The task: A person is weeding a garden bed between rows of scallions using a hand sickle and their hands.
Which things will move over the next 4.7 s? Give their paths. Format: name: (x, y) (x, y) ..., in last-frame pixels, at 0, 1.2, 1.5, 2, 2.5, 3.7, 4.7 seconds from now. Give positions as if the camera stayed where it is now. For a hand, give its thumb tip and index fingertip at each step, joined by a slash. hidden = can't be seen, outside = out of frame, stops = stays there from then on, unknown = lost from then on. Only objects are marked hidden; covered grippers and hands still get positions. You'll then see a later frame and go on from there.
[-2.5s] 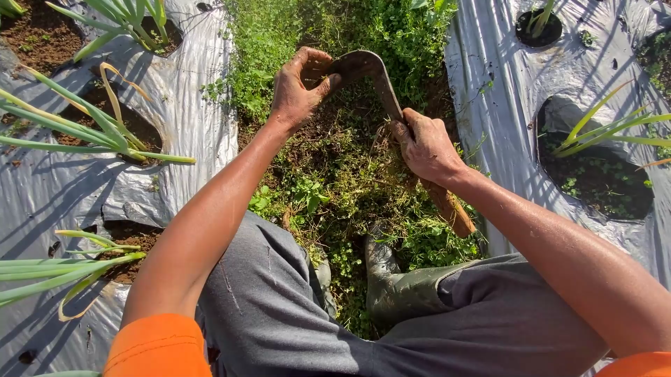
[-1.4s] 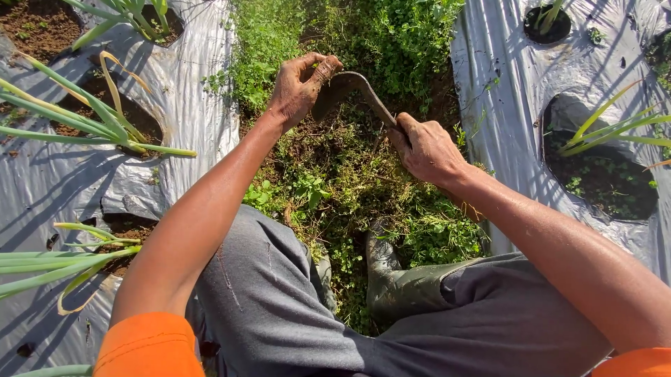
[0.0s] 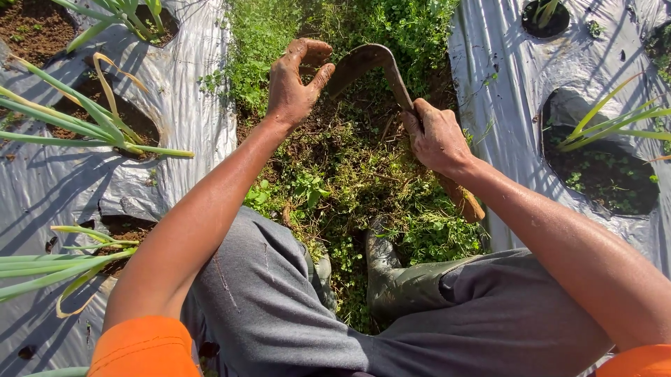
hand sickle with wooden handle: (407, 107) (397, 112) (397, 112) (399, 109) (401, 106) (407, 99) (378, 123)
left hand: (331, 65)/(328, 49) (330, 74)/(325, 68) (326, 76)/(322, 71) (326, 79)/(321, 73) (326, 81)/(319, 74) (317, 86)/(309, 83) (373, 93)/(361, 130)
right hand: (402, 115)/(414, 127) (395, 121)/(409, 130) (395, 122)/(407, 129) (397, 119)/(411, 130) (398, 118)/(411, 126) (405, 109)/(416, 122) (376, 124)/(387, 130)

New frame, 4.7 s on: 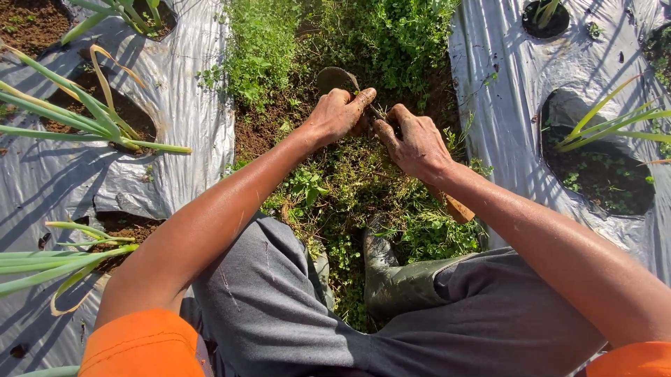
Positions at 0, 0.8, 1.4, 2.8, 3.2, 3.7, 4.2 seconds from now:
hand sickle with wooden handle: (380, 120) (366, 104) (354, 89) (350, 75) (350, 73) (325, 61) (317, 59)
left hand: (375, 90)/(362, 128) (333, 66)/(325, 94) (312, 54)/(309, 88) (355, 71)/(330, 71) (360, 66)/(364, 83) (322, 66)/(312, 59) (318, 56)/(309, 58)
right hand: (377, 122)/(389, 128) (420, 116)/(428, 120) (385, 138)/(384, 103) (382, 92)/(381, 99) (380, 100)/(374, 92) (392, 100)/(396, 103) (381, 106)/(385, 76)

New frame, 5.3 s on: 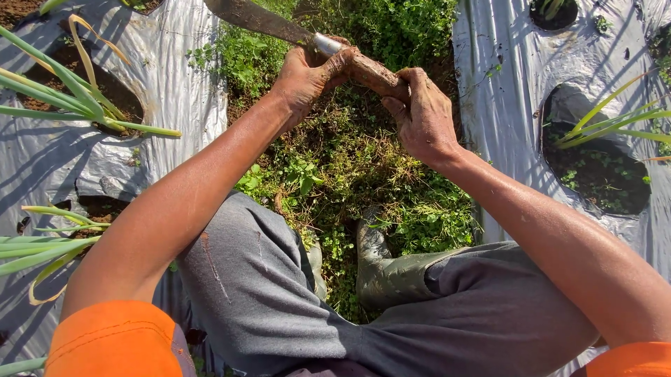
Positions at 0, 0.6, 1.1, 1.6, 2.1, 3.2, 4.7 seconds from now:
hand sickle with wooden handle: (312, 41) (316, 43) (315, 40) (316, 41) (323, 38) (324, 34) (288, 43)
left hand: (348, 55)/(350, 50) (351, 55)/(342, 54) (356, 49)/(339, 49) (355, 48)/(342, 52) (364, 46)/(351, 50) (359, 39)/(338, 45) (313, 35)/(288, 49)
right hand: (386, 97)/(399, 82) (376, 95)/(372, 57) (382, 81)/(385, 60) (380, 79)/(387, 61) (388, 89)/(396, 57) (388, 85)/(403, 66) (421, 117)/(411, 99)

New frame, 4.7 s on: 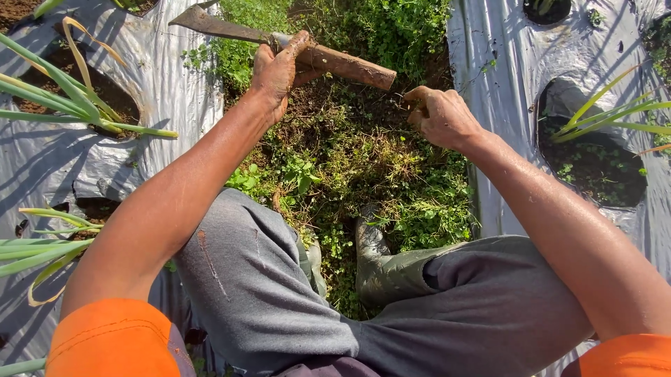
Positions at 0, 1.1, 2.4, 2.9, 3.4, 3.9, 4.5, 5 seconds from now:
hand sickle with wooden handle: (281, 43) (370, 81) (331, 83) (326, 76) (329, 78) (329, 89) (326, 103) (336, 112)
clump of cut weeds: hidden hidden (316, 35) (303, 38) (304, 52) (301, 62) (298, 78) (306, 90)
left hand: (305, 35)/(281, 49) (321, 137)/(327, 126) (312, 166)/(307, 152) (309, 165)/(309, 149) (309, 160)/(310, 142) (308, 148)/(307, 141) (309, 160)/(308, 157) (316, 126)/(307, 106)
right hand: (416, 115)/(406, 98) (401, 128)/(405, 103) (350, 76)/(344, 91) (329, 91)/(334, 102) (331, 92)/(335, 107) (339, 104)/(340, 116) (339, 116)/(338, 131) (344, 118)/(360, 137)

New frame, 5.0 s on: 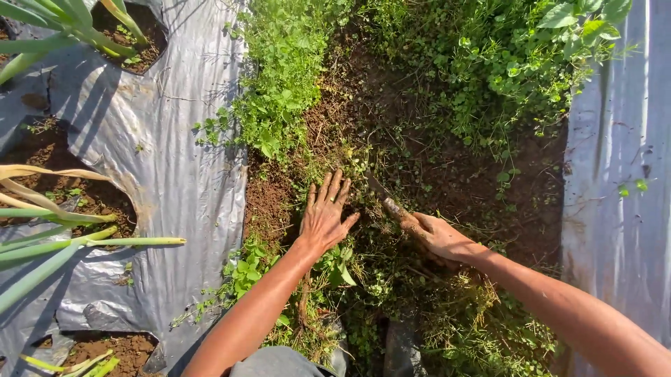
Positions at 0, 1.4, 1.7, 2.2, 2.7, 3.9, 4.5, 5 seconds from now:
hand sickle with wooden handle: (387, 201) (368, 169) (382, 114) (384, 143) (390, 173) (463, 137) (434, 191) (459, 156)
clump of cut weeds: (351, 173) (334, 172) (330, 161) (330, 161) (334, 163) (356, 170) stops
left hand: (358, 212)/(349, 180) (356, 227)/(348, 196) (359, 228)/(349, 195) (358, 231)/(347, 200) (355, 232)/(348, 202) stops
right hand: (398, 219)/(414, 235) (390, 176)/(388, 185) (390, 142)/(385, 149) (393, 169)/(395, 187) (408, 191)/(410, 200) (457, 165)/(457, 173) (431, 215)/(430, 230) (453, 181)/(450, 195)

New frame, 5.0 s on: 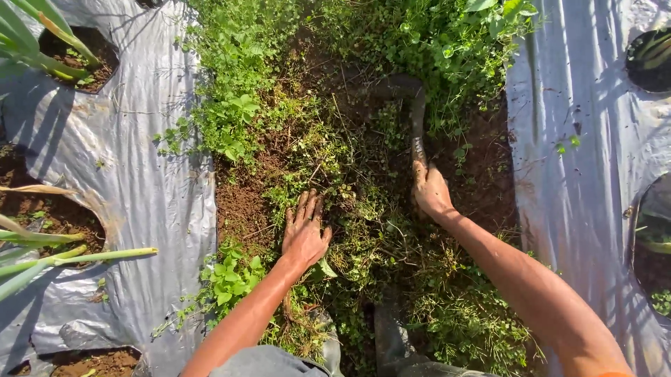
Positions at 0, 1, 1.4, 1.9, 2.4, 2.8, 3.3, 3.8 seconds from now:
hand sickle with wooden handle: (417, 140) (376, 115) (374, 187) (385, 234) (432, 213) (459, 225) (428, 269) (407, 268)
clump of cut weeds: (325, 162) (325, 162) (328, 193) (339, 219) (350, 227) stops
left hand: (327, 228)/(320, 202) (331, 237)/(319, 216) (333, 260)/(325, 231) (327, 271)/(322, 245) (302, 256)/(304, 231) (392, 214)/(358, 184) (341, 261)/(328, 253) (330, 246)/(321, 240)
right hand: (414, 164)/(416, 179) (375, 133)/(376, 148) (385, 211)/(393, 229) (396, 261)/(396, 280) (443, 265)/(452, 259) (493, 291)/(506, 260) (445, 293)/(458, 277) (431, 300)/(442, 279)

